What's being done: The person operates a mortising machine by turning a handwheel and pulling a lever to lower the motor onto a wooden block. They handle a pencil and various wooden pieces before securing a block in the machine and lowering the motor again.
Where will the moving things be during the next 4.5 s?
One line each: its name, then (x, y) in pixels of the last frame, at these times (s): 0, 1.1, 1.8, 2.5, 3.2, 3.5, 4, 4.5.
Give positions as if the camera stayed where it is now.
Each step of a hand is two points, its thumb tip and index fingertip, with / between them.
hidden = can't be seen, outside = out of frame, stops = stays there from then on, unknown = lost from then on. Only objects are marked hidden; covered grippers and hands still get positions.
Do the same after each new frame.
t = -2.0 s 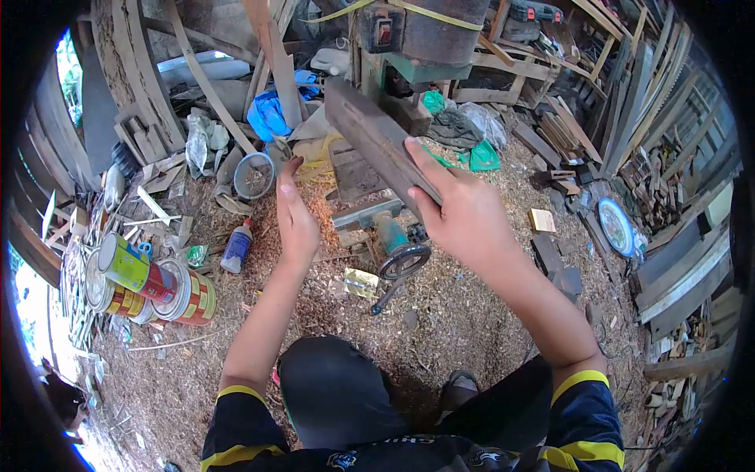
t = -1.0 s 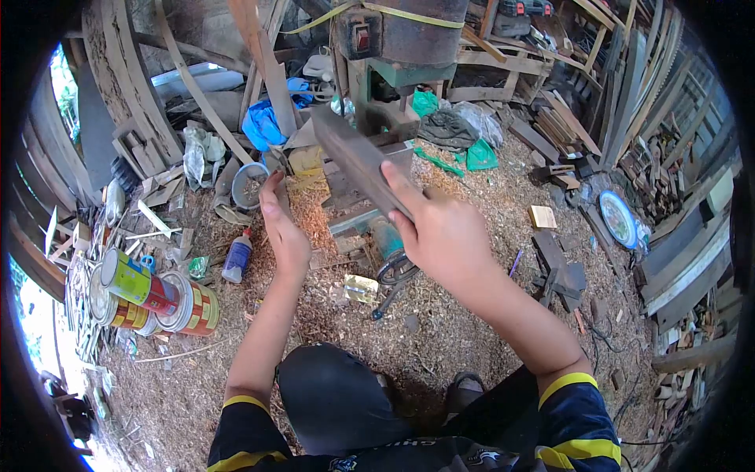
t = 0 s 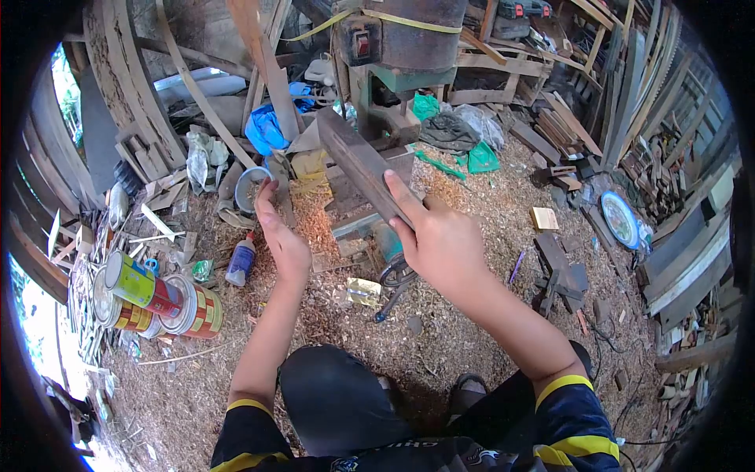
long dark wooden plank: (366, 168) (476, 201) (463, 195) (465, 193) (490, 177) (464, 213) (466, 202) (467, 198)
left hand: (266, 211)/(275, 181) (336, 188)/(317, 163) (348, 195)/(334, 158) (352, 192)/(339, 153) (357, 186)/(336, 143) stops
right hand: (399, 225)/(394, 173) (500, 248)/(513, 206) (485, 242)/(497, 199) (483, 245)/(498, 202) (502, 227)/(525, 188) (479, 254)/(490, 220) (484, 245)/(498, 204) (486, 243)/(502, 205)

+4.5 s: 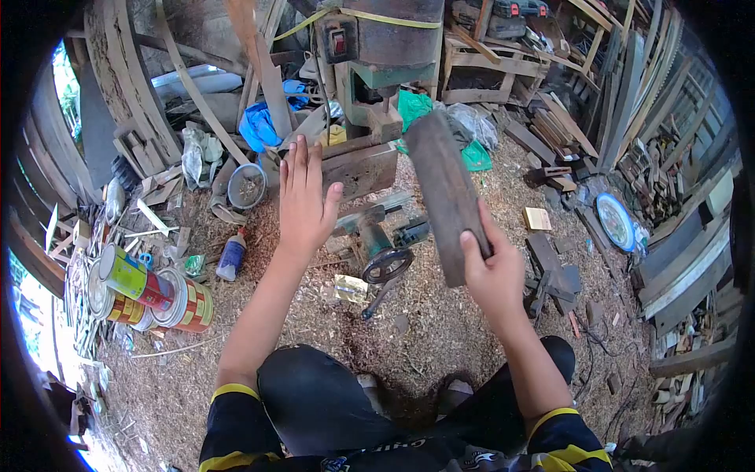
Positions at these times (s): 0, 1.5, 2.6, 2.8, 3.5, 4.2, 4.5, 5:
long dark wooden plank: (447, 195) (438, 209) (457, 190) (435, 202) (445, 195) (470, 180) (469, 178) (463, 178)
left hand: (340, 183)/(315, 144) (328, 185)/(307, 140) (332, 183)/(309, 138) (335, 182)/(311, 139) (348, 185)/(331, 154) (352, 188)/(337, 159) stops
right hand: (465, 241)/(483, 202) (464, 242)/(479, 202) (473, 232)/(492, 193) (457, 249)/(473, 209) (465, 240)/(476, 204) (472, 231)/(491, 195) (479, 225)/(501, 189) (466, 233)/(489, 196)

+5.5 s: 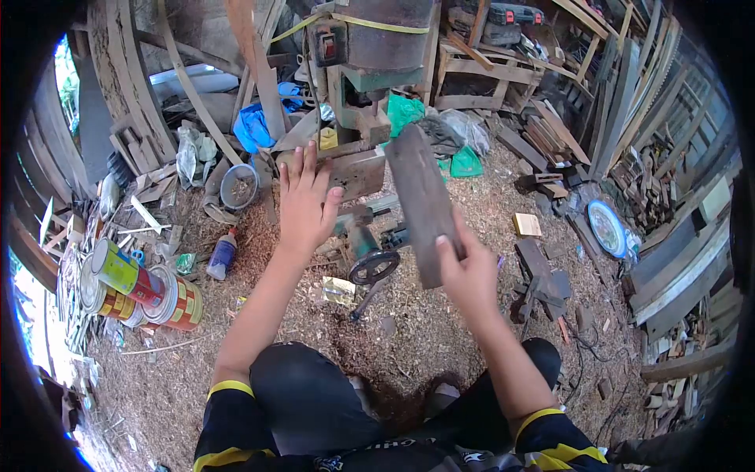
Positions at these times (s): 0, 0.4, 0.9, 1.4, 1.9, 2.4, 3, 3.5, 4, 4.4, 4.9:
long dark wooden plank: (423, 203) (447, 190) (420, 205) (440, 199) (418, 205) (451, 180) (444, 190) (414, 205) (446, 182) (413, 202) (410, 199)
left hand: (339, 187)/(327, 161) (340, 189)/(327, 163) (340, 188)/(327, 163) (339, 189)/(325, 164) (339, 189)/(327, 164) (338, 189)/(325, 165) (339, 193)/(326, 164) (336, 192)/(325, 159) (335, 191)/(318, 157) (331, 193)/(318, 164) (325, 182)/(322, 171)
right hand: (443, 243)/(458, 209) (453, 231)/(468, 200) (436, 245)/(452, 208) (449, 240)/(465, 207) (437, 248)/(448, 212) (460, 228)/(483, 192) (449, 237)/(465, 203) (428, 254)/(443, 218) (454, 229)/(477, 189) (425, 246)/(442, 205) (413, 246)/(430, 206)

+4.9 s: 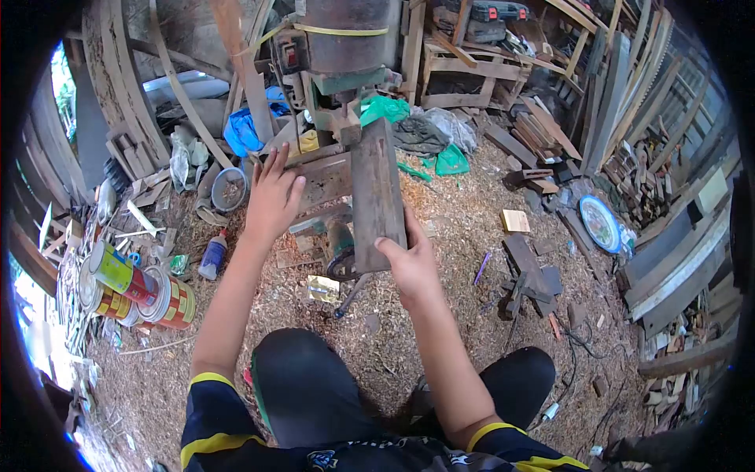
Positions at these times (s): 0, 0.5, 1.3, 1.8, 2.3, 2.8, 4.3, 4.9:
long dark wooden plank: (377, 195) (386, 190) (373, 168) (347, 166) (357, 153) (350, 163) (370, 154) (368, 154)
right hand: (379, 241)/(399, 202) (376, 238)/(386, 191) (384, 202)/(396, 190) (358, 195)/(371, 183) (355, 183)/(367, 174) (365, 187)/(368, 182) (366, 188)/(369, 185) (370, 196)/(375, 189)

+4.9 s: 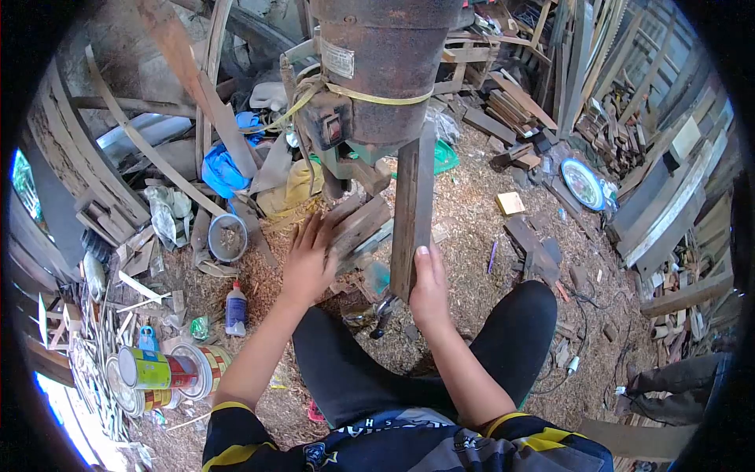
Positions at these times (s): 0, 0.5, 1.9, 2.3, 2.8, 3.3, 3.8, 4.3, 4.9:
long dark wooden plank: (413, 209) (398, 228) (448, 229) (436, 250) (447, 269) stops
wooden block with mortise slot: (357, 227) (356, 234) (356, 243) (365, 249) (344, 251) (336, 264) (312, 307) (325, 318) (349, 325)
left hand: (330, 251)/(328, 221) (337, 249)/(330, 223) (323, 250)/(318, 231) (328, 254)/(318, 232) (327, 245)/(314, 230) (322, 251)/(311, 238) (285, 311)/(274, 303) (310, 349)/(302, 342) (328, 367)/(323, 354)
right hand: (422, 249)/(415, 233) (414, 250)/(410, 240) (460, 258)/(462, 243) (447, 284)/(456, 261) (421, 248)/(416, 233) (426, 266)/(416, 254) (406, 241)/(392, 226) (391, 235)/(383, 228) (392, 234)/(384, 228)

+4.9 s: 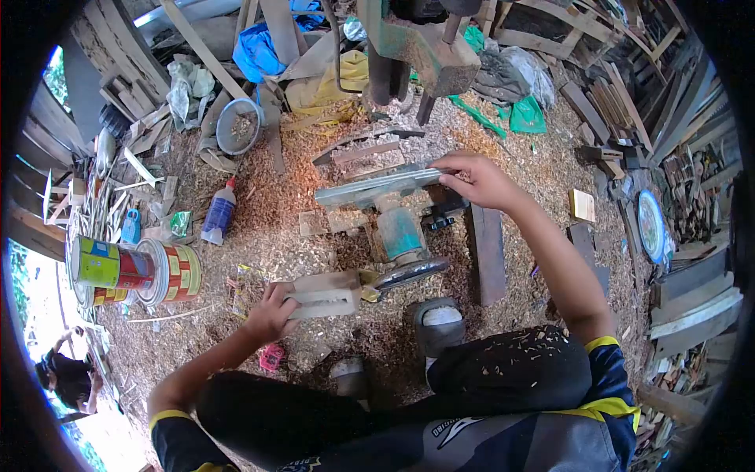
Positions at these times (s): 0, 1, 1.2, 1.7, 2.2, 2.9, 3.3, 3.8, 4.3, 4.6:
wooden block with mortise slot: (322, 296) (327, 301) (354, 351) stops
small pale wooden strip: hidden hidden hidden hidden hidden (376, 167) (383, 171) (379, 164) (391, 156) (385, 162)
left hand: (296, 320)/(295, 303) (308, 303)/(311, 273) (314, 290)/(318, 270) (330, 273)/(327, 267) (341, 180)/(336, 169) (348, 180)/(336, 171) (345, 176)/(332, 166) (334, 163)/(326, 153) (348, 159)/(334, 151) (349, 161)/(341, 149)
right hand: (440, 179)/(432, 166) (411, 165)/(397, 154) (411, 169)/(396, 158) (410, 163)/(395, 155) (411, 169)/(396, 158) (410, 163)/(405, 157) (415, 166)/(413, 156) (414, 163)/(412, 155) (425, 157)/(423, 150) (417, 154)/(414, 148)

